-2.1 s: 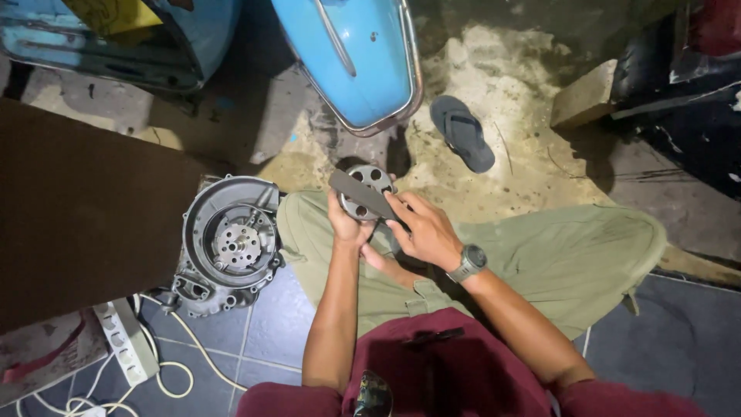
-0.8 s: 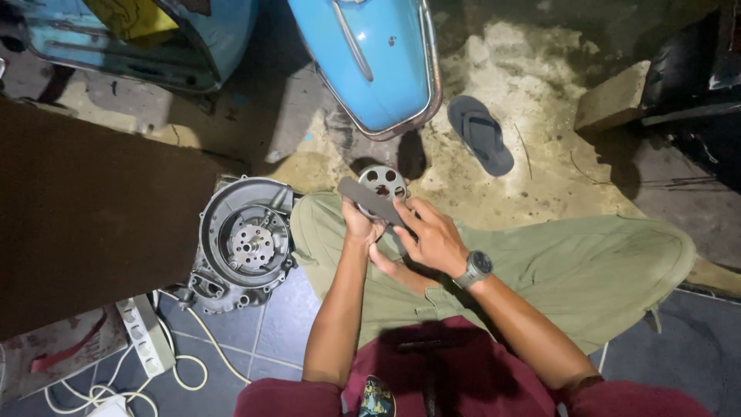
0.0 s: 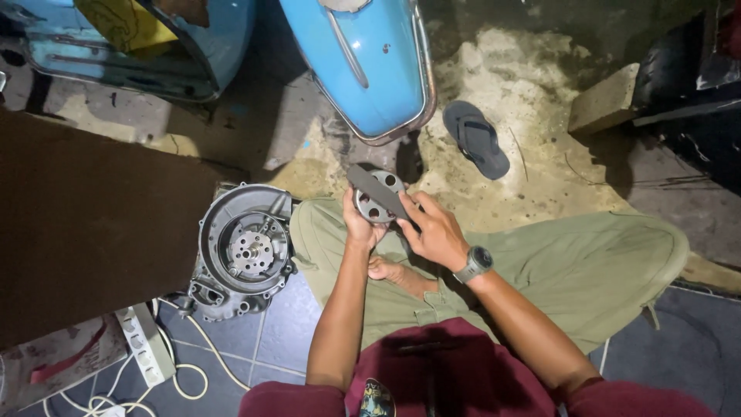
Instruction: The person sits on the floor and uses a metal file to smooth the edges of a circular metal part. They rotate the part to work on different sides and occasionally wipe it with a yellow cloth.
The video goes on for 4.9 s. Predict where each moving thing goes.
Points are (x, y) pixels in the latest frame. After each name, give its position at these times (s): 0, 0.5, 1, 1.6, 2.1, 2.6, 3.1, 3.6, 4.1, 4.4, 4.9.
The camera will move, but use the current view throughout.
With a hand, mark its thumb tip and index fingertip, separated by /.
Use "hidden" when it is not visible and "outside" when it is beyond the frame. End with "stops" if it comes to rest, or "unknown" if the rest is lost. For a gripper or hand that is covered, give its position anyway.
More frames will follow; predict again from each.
round metal plate with holes: (379, 198) (377, 192) (378, 199) (377, 194) (381, 196) (394, 202) (401, 204) (389, 193) (390, 195) (389, 196) (380, 192)
flat metal file: (382, 195) (372, 215) (383, 198) (373, 213) (383, 212) (392, 207) (388, 205) (387, 199) (383, 201) (390, 214) (382, 208)
left hand: (348, 180)/(378, 178) (344, 177)/(378, 176) (344, 180)/(379, 182) (342, 187)/(369, 184) (347, 178)/(377, 184) (356, 186)/(381, 194) (365, 184)/(396, 186) (353, 179)/(383, 178) (352, 189)/(380, 187) (350, 181)/(382, 181) (345, 173)/(379, 174)
right hand: (401, 223)/(398, 196) (395, 237)/(389, 214) (403, 224)/(400, 199) (395, 237)/(392, 213) (401, 240)/(400, 214) (415, 235)/(413, 207) (411, 234)/(411, 207) (412, 230)/(410, 204) (407, 231)/(405, 203) (415, 245)/(412, 217) (405, 239)/(403, 209)

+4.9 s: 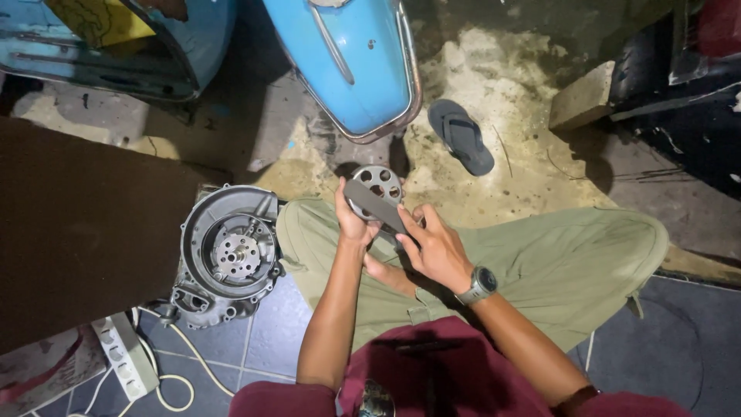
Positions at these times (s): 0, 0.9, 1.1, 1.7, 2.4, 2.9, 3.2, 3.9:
round metal plate with holes: (375, 191) (377, 200) (376, 201) (378, 207) (381, 215) (375, 213) stops
flat metal file: (377, 207) (380, 214) (376, 211) (388, 214) (385, 200) (389, 202) (392, 203) (387, 194)
left hand: (339, 172)/(373, 174) (340, 174)/(375, 185) (341, 184)/(372, 193) (341, 184)/(380, 187) (339, 194)/(377, 195) (337, 197)/(376, 183) (320, 193)/(360, 188) (330, 193)/(365, 196)
right hand: (401, 238)/(398, 208) (403, 246)/(399, 216) (401, 239)/(396, 211) (412, 247)/(408, 216) (410, 230)/(406, 200) (416, 232)/(411, 203) (417, 235)/(414, 206) (405, 230)/(407, 199)

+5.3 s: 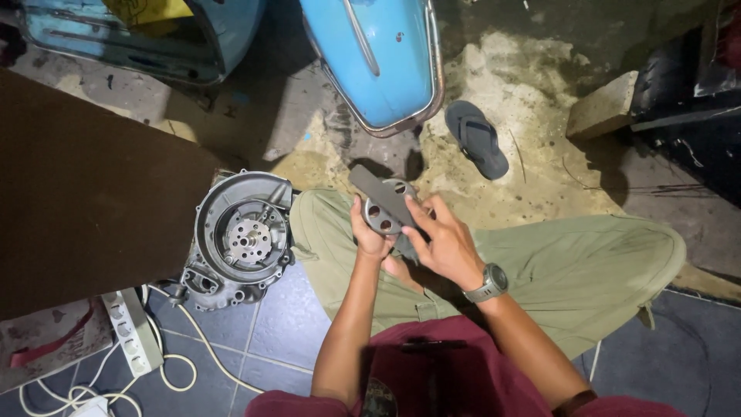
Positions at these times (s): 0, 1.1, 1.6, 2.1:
flat metal file: (384, 196) (404, 191) stops
left hand: (349, 193)/(385, 192) (335, 184)/(372, 189) stops
right hand: (406, 233)/(406, 200) (422, 226)/(424, 195) stops

